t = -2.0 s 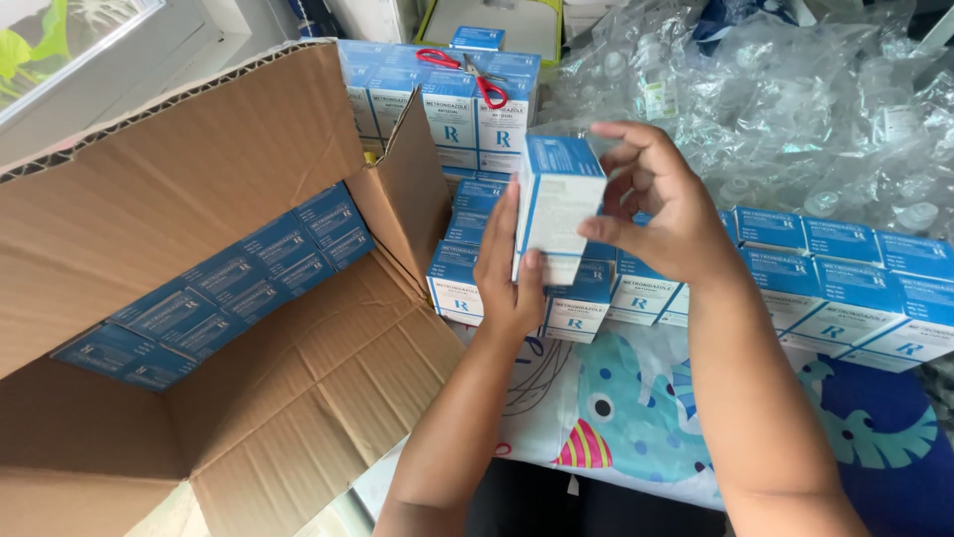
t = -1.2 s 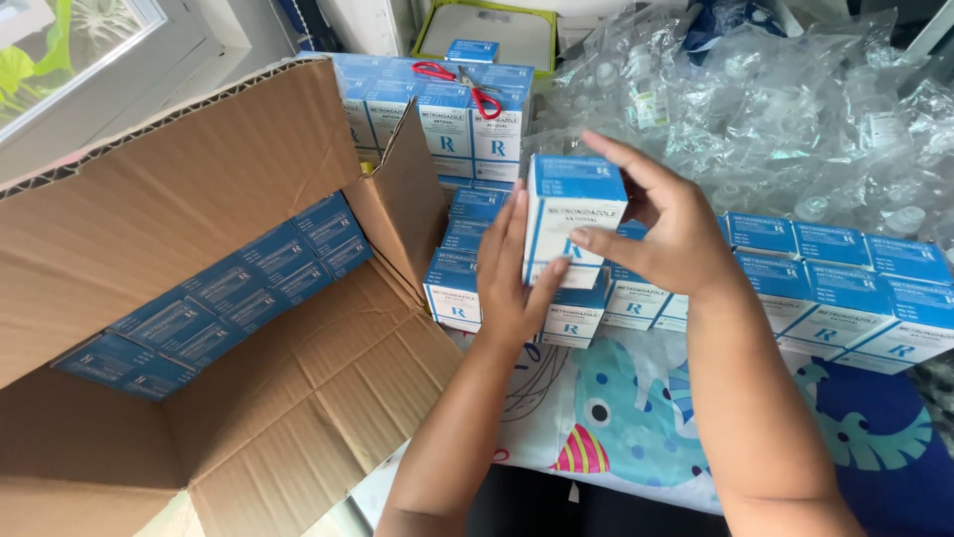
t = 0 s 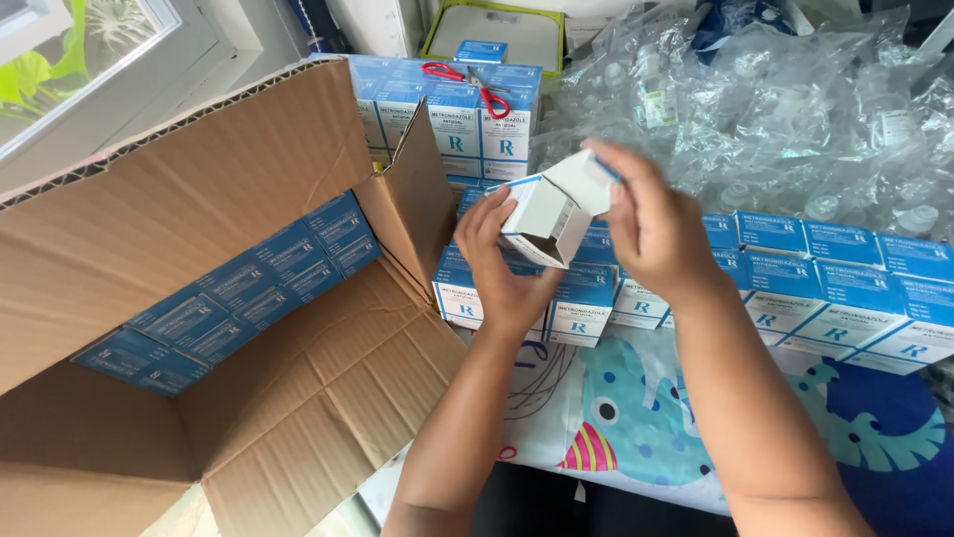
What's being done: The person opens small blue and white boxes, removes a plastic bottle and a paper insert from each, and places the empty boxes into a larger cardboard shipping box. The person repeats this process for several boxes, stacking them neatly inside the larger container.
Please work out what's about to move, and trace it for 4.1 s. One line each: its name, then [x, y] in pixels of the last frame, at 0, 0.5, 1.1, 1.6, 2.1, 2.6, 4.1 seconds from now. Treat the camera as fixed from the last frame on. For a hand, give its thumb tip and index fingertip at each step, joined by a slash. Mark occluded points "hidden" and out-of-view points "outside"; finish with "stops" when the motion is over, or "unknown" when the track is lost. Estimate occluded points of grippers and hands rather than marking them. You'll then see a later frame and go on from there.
blue and white medicine box: [546, 221] [551, 239] [543, 223] [562, 234] [567, 239] [542, 221] [548, 231]
folded paper insert: hidden hidden [562, 218] [571, 220] [585, 221] [587, 225] [584, 217]
left hand: [561, 249]/[510, 202] [577, 263]/[526, 219] [585, 261]/[501, 198] [578, 263]/[521, 205] [582, 269]/[528, 218] [570, 253]/[498, 210] [570, 265]/[508, 224]
right hand: [611, 189]/[601, 143] [576, 229]/[572, 200] [589, 237]/[583, 193] [598, 241]/[567, 181] [579, 235]/[566, 193] [599, 233]/[572, 178] [567, 244]/[572, 214]

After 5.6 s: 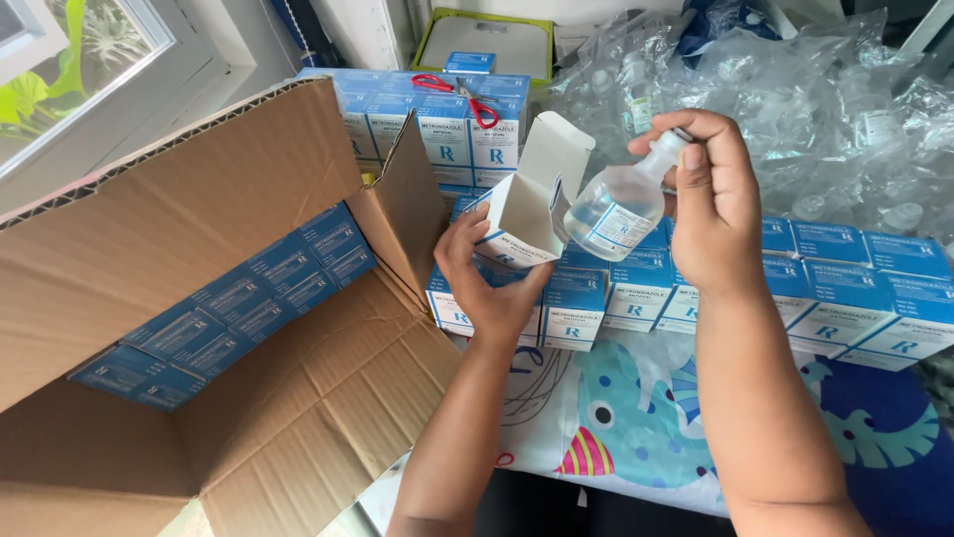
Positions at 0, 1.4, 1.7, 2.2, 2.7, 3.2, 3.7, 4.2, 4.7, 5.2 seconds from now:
blue and white medicine box: [522, 221] [501, 222] [519, 229] [545, 248] [547, 248] [530, 238] [541, 231] [525, 221] [525, 230] [525, 232]
clear plastic bottle: [622, 204] [513, 224] [513, 224] hidden hidden hidden hidden hidden hidden hidden
folded paper insert: [559, 209] [558, 247] [585, 233] [565, 226] [559, 235] [541, 225] [552, 215] [532, 202] hidden hidden
left hand: [548, 252]/[485, 224] [553, 269]/[442, 216] [566, 263]/[464, 209] [586, 282]/[505, 225] [585, 273]/[516, 229] [576, 275]/[493, 224] [566, 264]/[506, 204] [562, 254]/[486, 210] [565, 251]/[498, 220] [569, 255]/[491, 206]
right hand: [691, 143]/[663, 125] [578, 280]/[594, 166] [618, 213]/[610, 201] [574, 217]/[590, 205] [563, 253]/[559, 220] [557, 257]/[545, 228] [569, 262]/[543, 206] [571, 219]/[566, 171] [554, 223]/[587, 129] [537, 222]/[524, 197]

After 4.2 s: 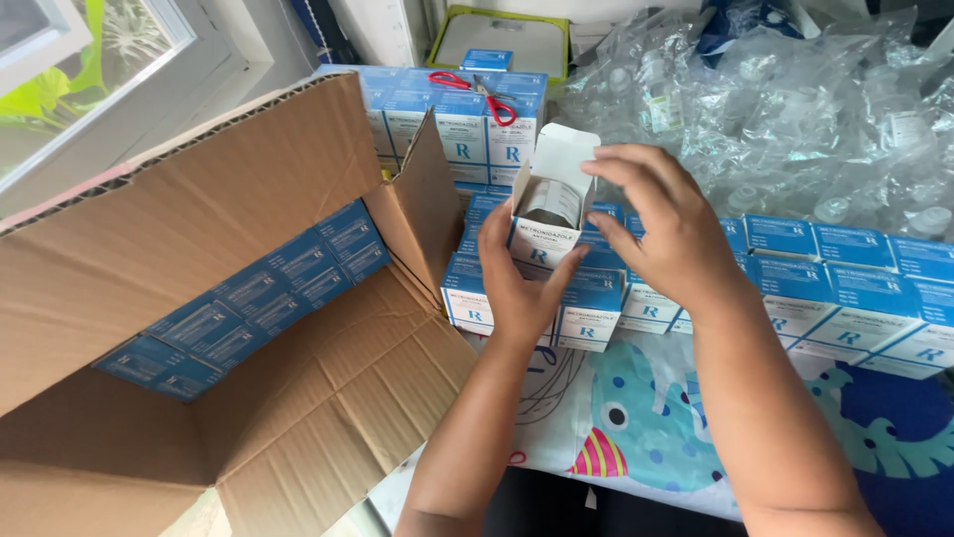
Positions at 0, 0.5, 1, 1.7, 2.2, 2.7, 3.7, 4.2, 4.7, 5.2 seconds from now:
blue and white medicine box: [549, 218] [547, 227] [548, 228] [598, 218] [680, 315] [655, 326] [610, 299] [646, 316] stops
blue and white medicine box: [140, 361] [140, 361] [140, 361] [140, 361] [140, 361] [140, 361] [140, 361] [120, 381] [126, 368] [72, 434]
left hand: [582, 253]/[506, 207] [584, 250]/[519, 217] [588, 254]/[512, 203] [617, 288]/[526, 198] [624, 333]/[621, 279] [613, 335]/[617, 279] [583, 346]/[567, 269] [222, 343]/[164, 331] [187, 327]/[165, 318] [213, 380]/[155, 349]
right hand: [594, 218]/[590, 168] [575, 221]/[610, 128] [558, 220]/[546, 194] [607, 245]/[598, 176] [684, 339]/[666, 254] [683, 355]/[643, 260] [592, 336]/[589, 251] [313, 392]/[273, 358] [294, 409]/[276, 400] [309, 397]/[276, 380]

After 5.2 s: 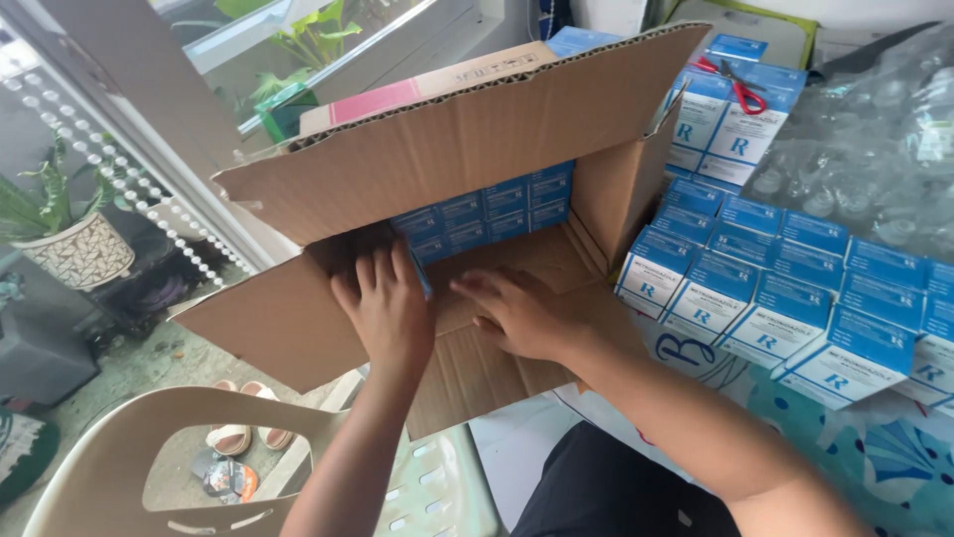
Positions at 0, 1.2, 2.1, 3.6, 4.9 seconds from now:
blue and white medicine box: [394, 268] outside outside outside outside
left hand: [417, 276]/[393, 234] [882, 320]/[866, 191] [848, 275]/[829, 199] [821, 253]/[791, 184] [824, 263]/[826, 173]
right hand: [477, 321]/[458, 296] [912, 260]/outside [918, 241]/outside [876, 236]/[923, 146] [823, 233]/[903, 190]

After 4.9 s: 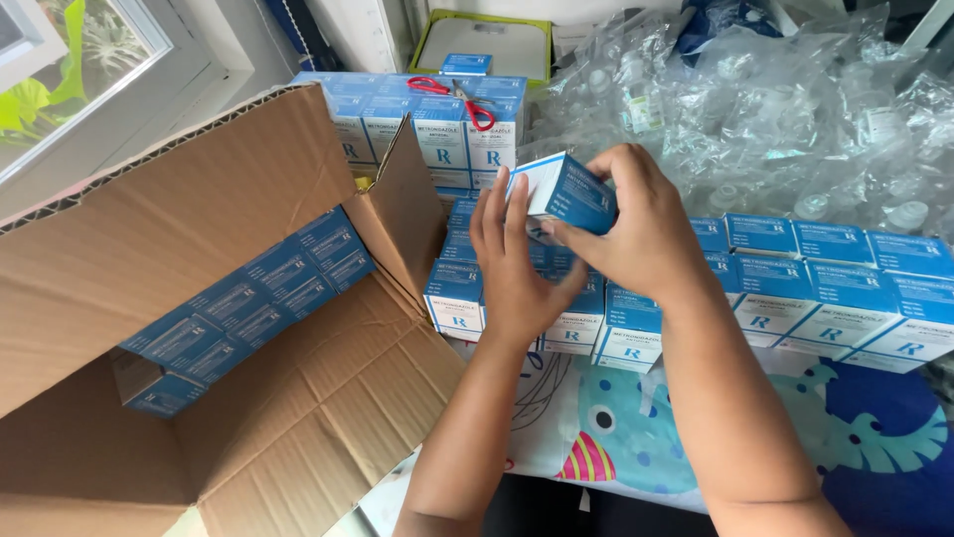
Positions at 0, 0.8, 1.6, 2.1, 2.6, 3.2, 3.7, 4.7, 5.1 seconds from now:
blue and white medicine box: [560, 201] [554, 217] [541, 214] [531, 214] [536, 215] [550, 227] [534, 217] [504, 215] [508, 217]
folded paper insert: hidden hidden [554, 215] [554, 215] [554, 215] [565, 216] [557, 189] [554, 220] [548, 227]
left hand: [566, 250]/[520, 177] [573, 248]/[520, 197] [565, 246]/[501, 192] [557, 244]/[490, 189] [558, 246]/[495, 195] [577, 251]/[514, 196] [567, 251]/[510, 205] [554, 243]/[457, 202] [545, 239]/[465, 204]
right hand: [550, 226]/[590, 173] [595, 175]/[605, 159] [592, 215]/[568, 178] [577, 230]/[570, 175] [579, 234]/[551, 178] [582, 230]/[543, 181] [574, 212]/[570, 163] [577, 215]/[586, 191] [566, 232]/[567, 204]

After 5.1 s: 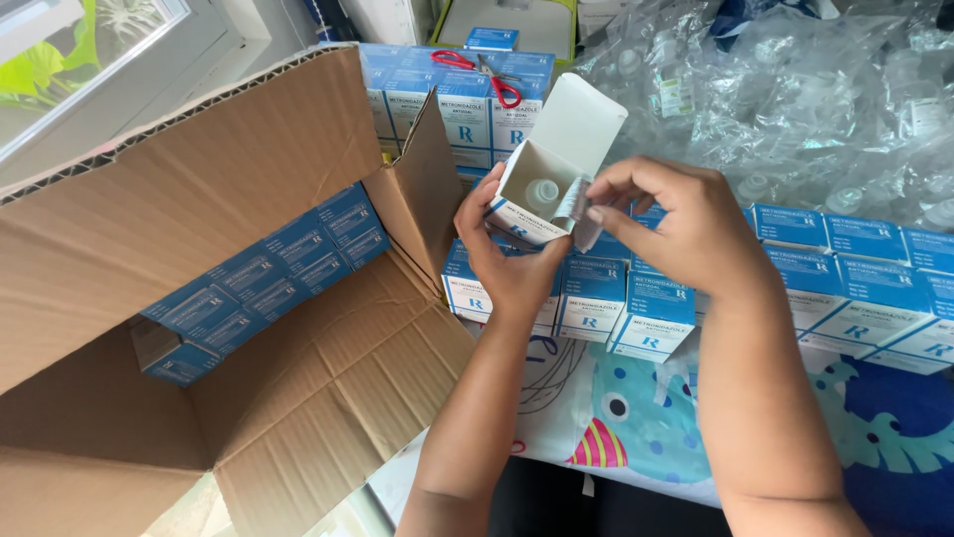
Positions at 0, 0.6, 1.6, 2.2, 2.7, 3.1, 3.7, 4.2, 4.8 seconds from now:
blue and white medicine box: [537, 200] [552, 199] [550, 208] [550, 215] [544, 212] [551, 215] [533, 212] [557, 218] [551, 219]
clear plastic bottle: [541, 195] [605, 197] [676, 200] [562, 205] [550, 205] [550, 205] [550, 205] hidden hidden
folded paper insert: [580, 210] hidden hidden [606, 246] [645, 203] [631, 160] [568, 192] [581, 205] [570, 213]
left hand: [573, 224]/[495, 186] [592, 242]/[542, 200] [578, 235]/[520, 192] [580, 240]/[511, 198] [589, 238]/[500, 192] [588, 234]/[508, 188] [574, 234]/[492, 189] [588, 239]/[516, 194] [583, 243]/[512, 192]
right hand: [597, 216]/[600, 187] [598, 218]/[604, 182] [746, 122]/[690, 131] [567, 212]/[570, 178] [650, 225]/[647, 175] [670, 174]/[679, 141] [606, 213]/[604, 200] [602, 232]/[584, 197] [604, 236]/[600, 192]

